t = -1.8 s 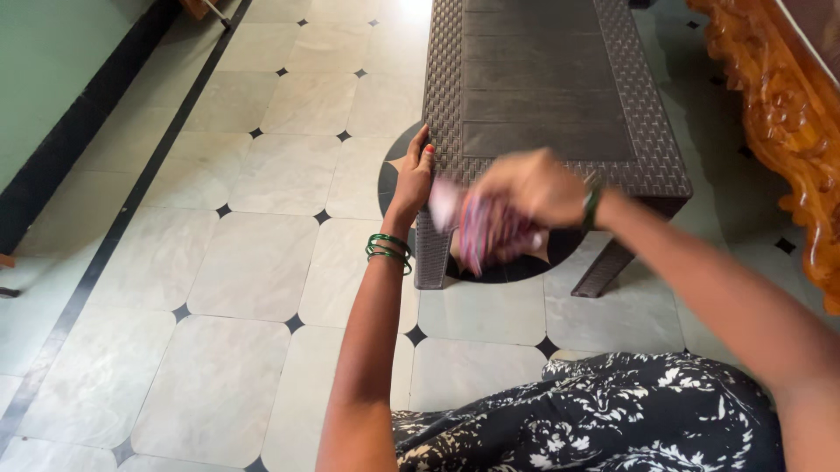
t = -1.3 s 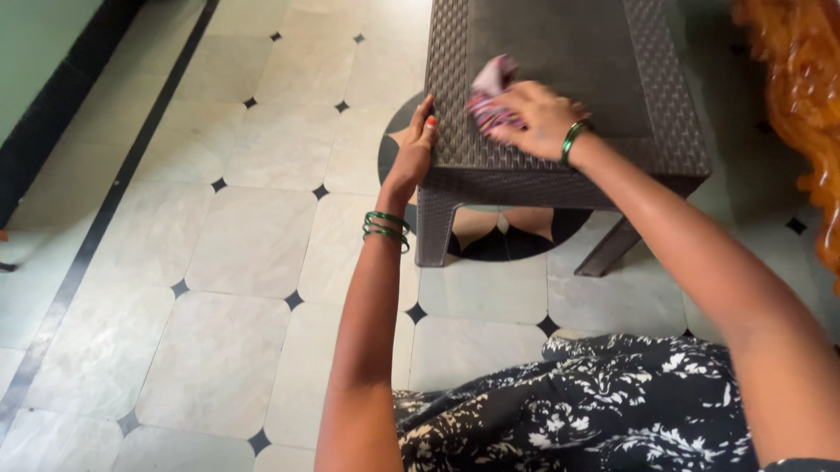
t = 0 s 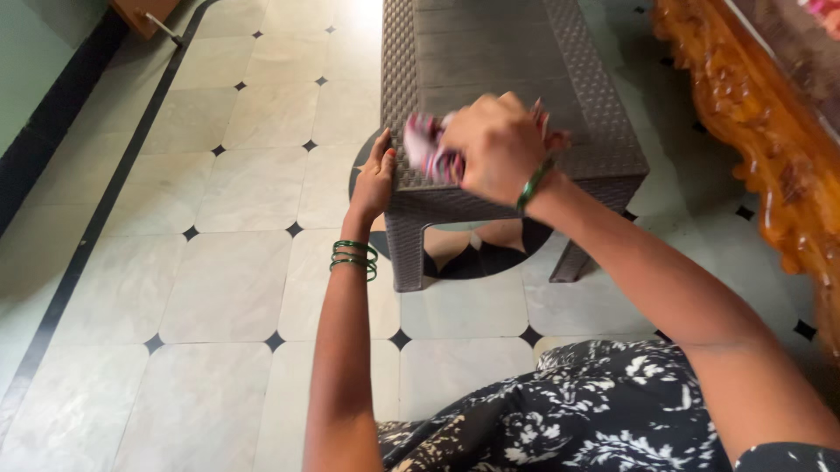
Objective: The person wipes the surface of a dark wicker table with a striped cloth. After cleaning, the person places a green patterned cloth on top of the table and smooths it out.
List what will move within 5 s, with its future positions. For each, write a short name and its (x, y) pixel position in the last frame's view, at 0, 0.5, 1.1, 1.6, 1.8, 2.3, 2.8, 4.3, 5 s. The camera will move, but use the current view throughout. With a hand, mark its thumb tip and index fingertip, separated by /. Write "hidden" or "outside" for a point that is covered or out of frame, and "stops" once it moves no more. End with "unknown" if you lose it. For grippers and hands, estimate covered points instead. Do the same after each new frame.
pink striped cloth: (436, 147) (600, 85) (550, 128) (529, 130) (536, 99) (463, 54) (576, 57) (588, 115) (523, 110)
left hand: (390, 150)/(385, 130) (410, 147)/(397, 150) (424, 119)/(397, 114) (416, 97)/(393, 90) (417, 86)/(396, 85) (423, 80)/(406, 82) (421, 79)/(405, 80) (551, 112)/(544, 86) (462, 38)/(474, 30)
right hand: (452, 158)/(448, 155) (572, 97)/(579, 81) (512, 158)/(508, 136) (506, 157)/(500, 135) (497, 121)/(495, 105) (435, 68)/(435, 55) (556, 68)/(565, 54) (626, 33)/(602, 60) (646, 45)/(645, 58)

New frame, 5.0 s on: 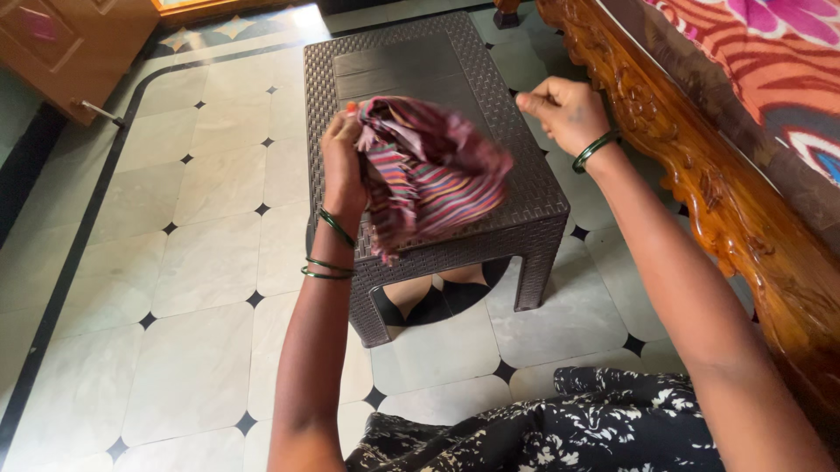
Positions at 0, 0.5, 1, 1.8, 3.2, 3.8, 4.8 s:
pink striped cloth: (427, 170) (418, 171) (435, 221) (449, 264) (451, 264) (450, 266) (420, 188)
left hand: (356, 118)/(365, 110) (403, 121)/(413, 108) (384, 201)/(402, 193) (445, 247)/(440, 202) (449, 253)/(445, 216) (451, 251)/(446, 213) (323, 148)/(320, 146)
right hand: (515, 103)/(520, 112) (428, 165)/(429, 122) (540, 220)/(505, 217) (444, 231)/(454, 235) (446, 241)/(457, 235) (446, 239)/(457, 235) (388, 199)/(394, 165)

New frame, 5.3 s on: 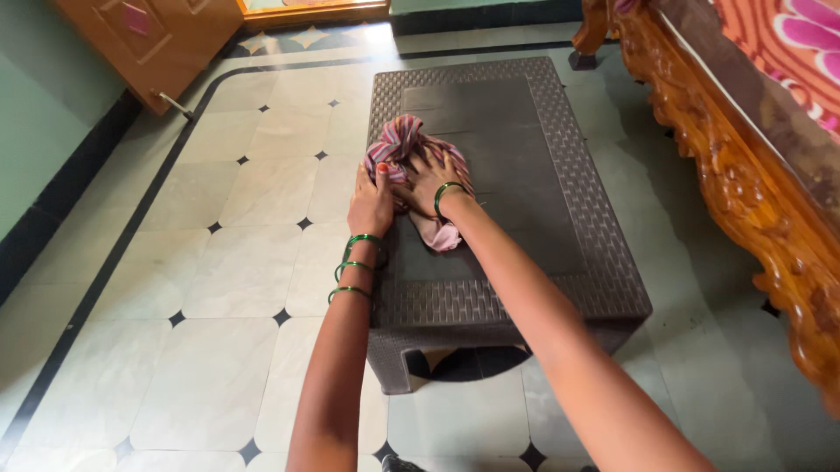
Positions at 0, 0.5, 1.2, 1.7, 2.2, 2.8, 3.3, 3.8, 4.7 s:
pink striped cloth: (417, 170) (410, 131) (543, 121) (591, 251) (379, 389) (410, 256) (377, 400) (348, 371) (569, 257)
left hand: (380, 168)/(359, 165) (390, 157)/(353, 151) (398, 161)/(370, 147) (410, 220)/(403, 192) (349, 221)/(359, 207) (347, 233)/(363, 216) (354, 250)/(362, 228) (359, 262)/(362, 232) (370, 250)/(367, 224)
right hand: (392, 187)/(398, 160) (394, 140)/(402, 119) (525, 122)/(544, 108) (567, 255)/(584, 237) (439, 359)/(395, 361) (427, 306)/(422, 288) (409, 420)/(402, 410) (379, 377)/(372, 361) (565, 312)/(538, 296)

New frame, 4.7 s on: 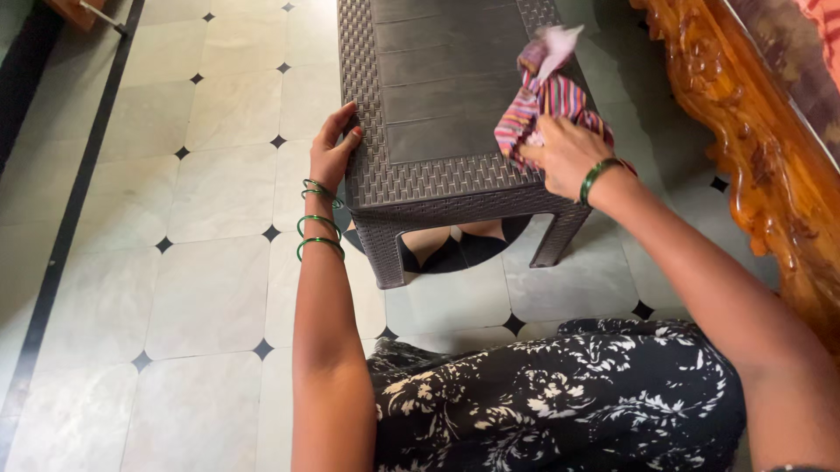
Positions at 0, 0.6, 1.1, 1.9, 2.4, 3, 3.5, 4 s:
pink striped cloth: (549, 111) (561, 127) (389, 148) (384, 172) (513, 138) (394, 85) (379, 162) (538, 87)
left hand: (359, 132)/(352, 106) (363, 129)/(357, 104) (358, 134)/(346, 104) (344, 124)/(333, 105) (349, 128)/(359, 123) (345, 129)/(351, 122) (329, 129)/(350, 126) (349, 101)/(359, 87)
right hand: (544, 164)/(520, 154) (569, 136)/(557, 135) (413, 149)/(391, 149) (432, 204)/(398, 211) (508, 180)/(488, 181) (373, 120)/(375, 89) (405, 213)/(385, 192) (523, 136)/(531, 109)

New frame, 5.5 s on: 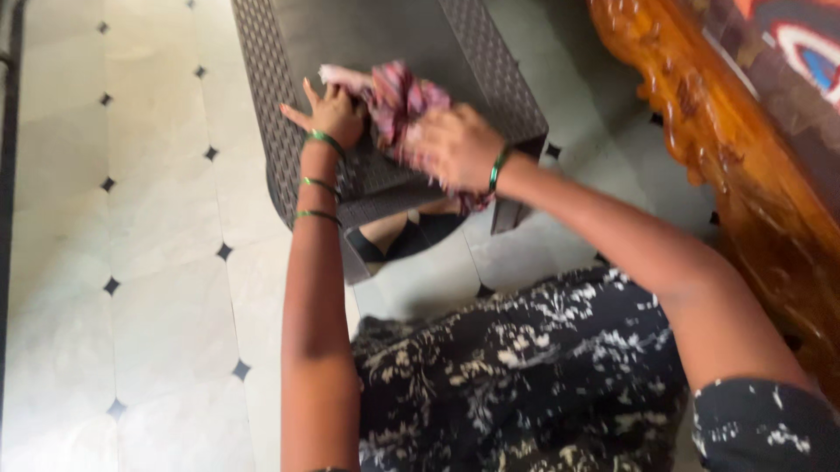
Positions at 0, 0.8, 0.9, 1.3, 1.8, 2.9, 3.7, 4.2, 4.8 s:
pink striped cloth: (407, 115) (453, 58) (453, 62) (455, 63) (455, 68) (609, 155) (429, 17) (416, 12) (434, 28)
left hand: (370, 106)/(351, 91) (638, 384)/(670, 370) (652, 372)/(678, 355) (631, 351)/(629, 332) (456, 147)/(451, 135) (418, 138)/(392, 104) (412, 160)/(391, 111) (392, 98)/(368, 57) (418, 67)/outside
right hand: (420, 162)/(412, 147) (453, 96)/(445, 70) (453, 99)/(444, 72) (452, 101)/(445, 74) (457, 108)/(446, 79) (626, 104)/(635, 103) (482, 60)/(458, 35) (466, 54)/(445, 36) (441, 65)/(447, 74)

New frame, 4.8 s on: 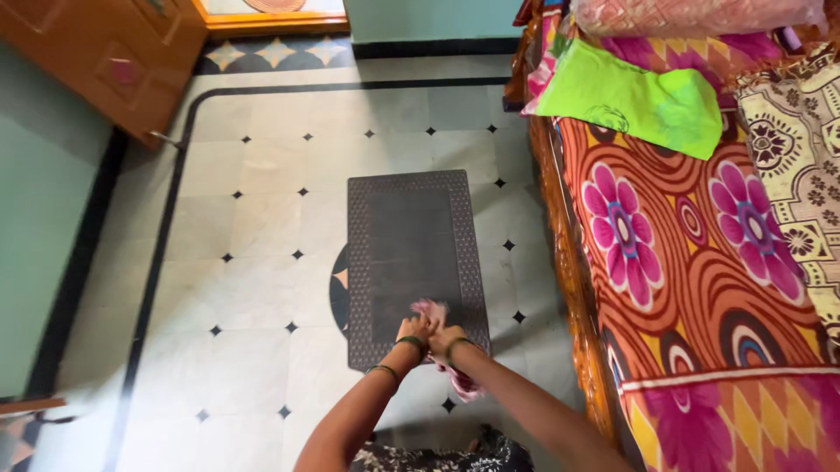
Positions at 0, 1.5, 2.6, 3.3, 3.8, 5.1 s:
pink striped cloth: (440, 338) (624, 428) (740, 442) (654, 392) (654, 392) hidden
bright green patterned cloth: (630, 100) (630, 100) (630, 100) (630, 100) (630, 100) outside
left hand: (430, 353)/(438, 317) outside (674, 451)/(669, 428) (542, 282)/(545, 286) (535, 133)/(536, 143) (510, 48)/(507, 53)
right hand: (437, 361)/(440, 357) outside (768, 452)/(787, 427) (701, 299)/(703, 291) (682, 153)/(684, 165) outside

